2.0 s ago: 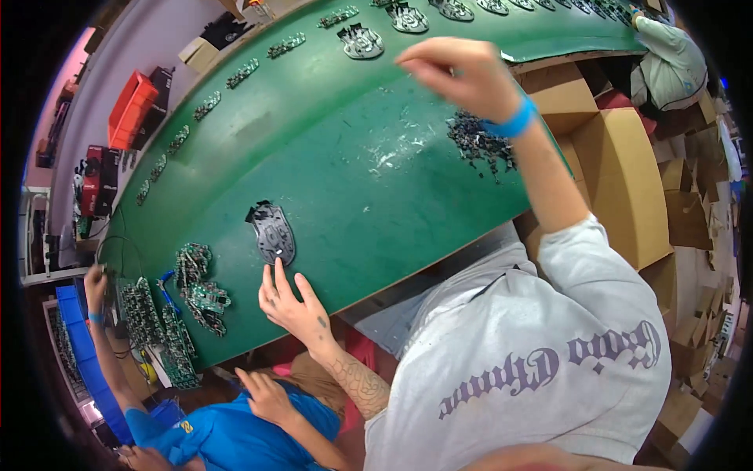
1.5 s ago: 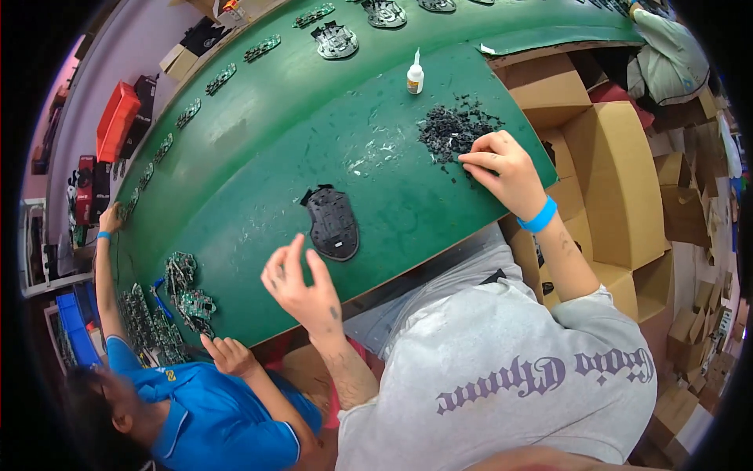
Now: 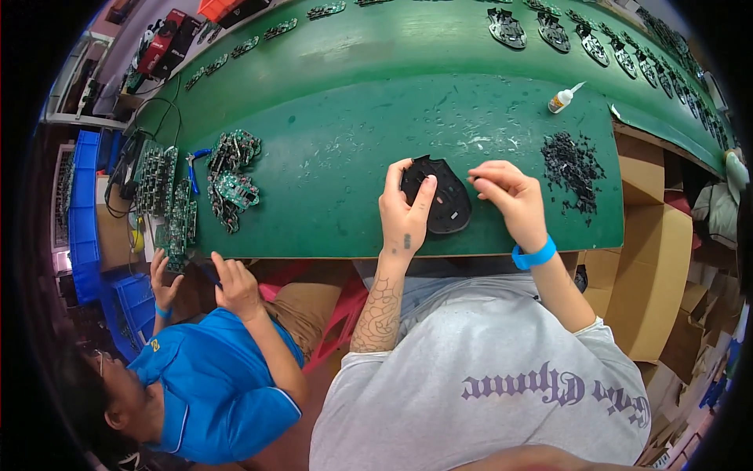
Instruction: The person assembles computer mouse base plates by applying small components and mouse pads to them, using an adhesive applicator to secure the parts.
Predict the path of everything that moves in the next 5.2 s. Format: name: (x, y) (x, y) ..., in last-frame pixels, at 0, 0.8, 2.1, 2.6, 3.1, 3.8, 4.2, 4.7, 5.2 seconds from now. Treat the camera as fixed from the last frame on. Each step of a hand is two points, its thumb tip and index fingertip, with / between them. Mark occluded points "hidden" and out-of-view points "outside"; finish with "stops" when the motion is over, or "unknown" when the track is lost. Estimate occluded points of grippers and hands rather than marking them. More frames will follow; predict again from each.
black mouse base plate: (438, 195) (434, 86) (484, 26) stops
black mouse base plate: hidden hidden hidden hidden (562, 270) (558, 271) (558, 278) (584, 306) (647, 316)
left hand: (428, 176)/(415, 164) (400, 175)/(365, 147) (274, 243)/(259, 232) (252, 235)/(241, 221) (251, 240)/(241, 225) (258, 237)/(248, 224) (264, 236)/(252, 224) (264, 233)/(249, 222) (286, 242)/(272, 226)
right hand: (480, 184)/(472, 172) (454, 84)/(454, 75) (581, 284)/(593, 287) (555, 267)/(566, 271) (553, 272)/(554, 266) (544, 282)/(556, 275) (537, 295)/(547, 282) (588, 302)/(594, 298) (657, 323)/(658, 297)

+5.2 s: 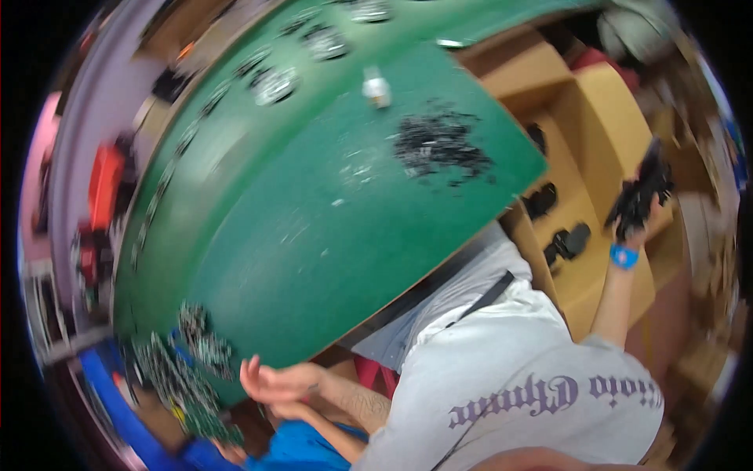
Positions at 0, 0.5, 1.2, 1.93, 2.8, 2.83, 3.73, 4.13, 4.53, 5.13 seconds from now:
black mouse base plate: hidden (257, 293) (257, 293) (235, 291) (242, 296) stops
black mouse base plate: (637, 203) (297, 247) (294, 241) (294, 241) (294, 241) (294, 241) (257, 228) (260, 237) stops
black mouse base plate: hidden (296, 331) (295, 299) stops
black mouse base plate: hidden (303, 288) (305, 262) (305, 262) (301, 283) (300, 282) (312, 254) stops
black mouse base plate: hidden (311, 179) (318, 156) (323, 160) (323, 160) (323, 160) (323, 160) (324, 158) (330, 163) hidden
black mouse base plate: hidden (319, 199) (308, 141) (377, 261) (385, 252) stops
left hand: (260, 372)/(244, 365) (311, 319)/(276, 310) (292, 303)/(273, 293) (267, 275)/(237, 269) (334, 309)/(306, 294) (340, 309)/(313, 293) (286, 244)/(266, 233) (351, 212)/(329, 186) (386, 200)/(351, 178) unknown
right hand: (651, 201)/(636, 174) (309, 236)/(298, 194) (321, 155)/(320, 136) (372, 227)/(354, 227) (271, 171)/(267, 168) (284, 161)/(280, 155) (442, 114)/(441, 109) (410, 117)/(408, 115) (361, 154)/(357, 152) (358, 164)/(355, 160)

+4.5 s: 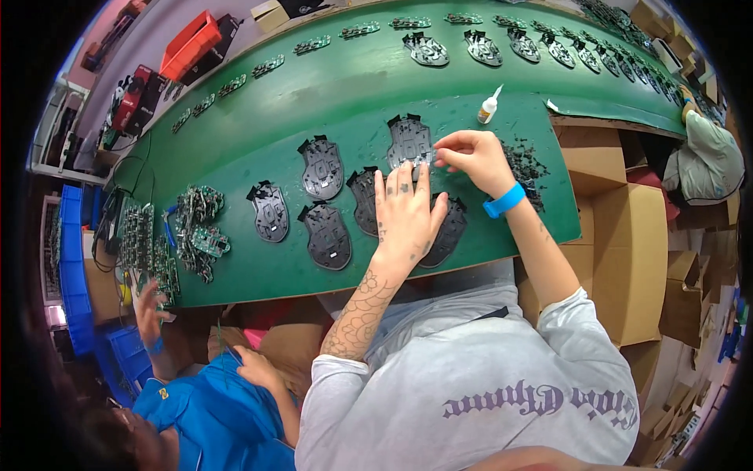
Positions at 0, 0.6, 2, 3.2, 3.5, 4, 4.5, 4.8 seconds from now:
right hand: (441, 150)/(436, 147) (431, 156)/(429, 152) (489, 153)/(491, 149) (466, 250)/(467, 244) (465, 248)/(467, 245) (493, 187)/(494, 182) (451, 189)/(447, 180) (403, 207)/(399, 198)

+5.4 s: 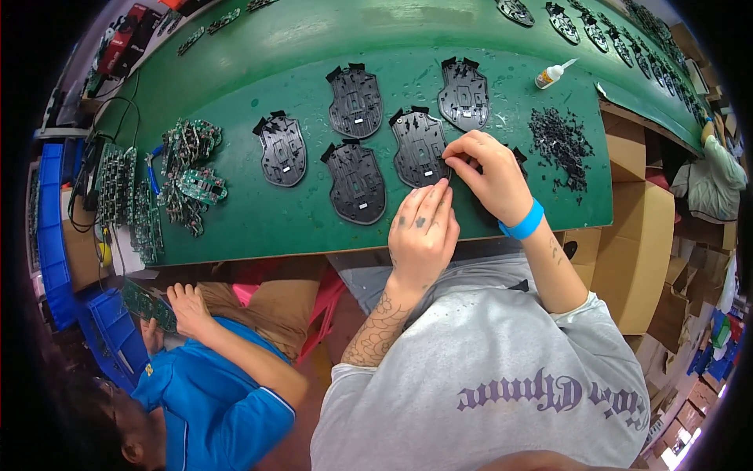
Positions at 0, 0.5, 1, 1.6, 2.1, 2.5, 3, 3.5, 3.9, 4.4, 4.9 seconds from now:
left hand: (446, 212)/(448, 189) (445, 210)/(448, 188) (447, 210)/(449, 187) (446, 212)/(449, 192) (447, 203)/(441, 203) (448, 195)/(439, 209) (451, 196)/(438, 195) (431, 194)/(422, 194) (367, 150)/(361, 129) (374, 154)/(370, 126) (373, 153)/(368, 126)
right hand: (451, 162)/(451, 158) (447, 165)/(450, 157) (443, 161)/(449, 146) (548, 112)/(546, 106) (534, 160)/(528, 151) (532, 135)/(530, 127) (525, 116)/(519, 104) (454, 98)/(446, 88) (389, 110)/(385, 104) (382, 109)/(381, 104) (379, 105)/(378, 99)

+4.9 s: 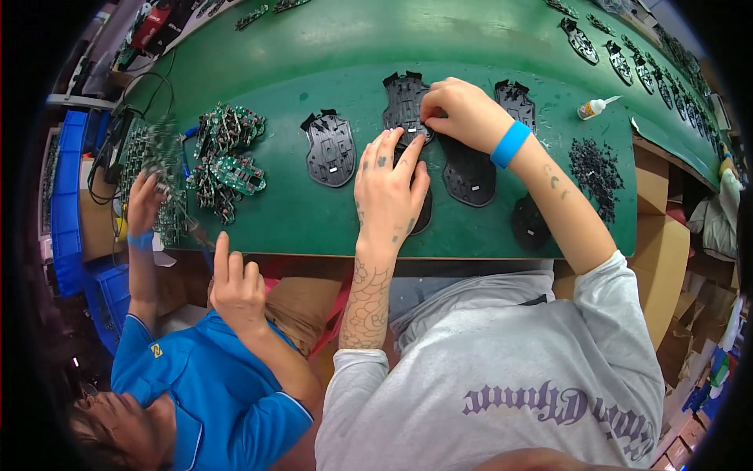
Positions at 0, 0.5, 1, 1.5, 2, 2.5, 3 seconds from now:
black mouse base plate: (407, 106) (412, 101) (368, 85) (410, 91) (414, 97) (411, 101) (429, 65)
left hand: (420, 164)/(419, 137) (425, 146)/(415, 140) (361, 102)/(372, 105) (407, 125)/(400, 124) (375, 108)/(370, 99) (335, 153)/(339, 139) (356, 152)/(302, 135)
right hand: (429, 117)/(428, 111) (517, 125)/(513, 120) (535, 140)/(527, 135) (529, 123)/(522, 119) (465, 107)/(466, 103) (406, 83)/(398, 79) (431, 49)/(434, 29)

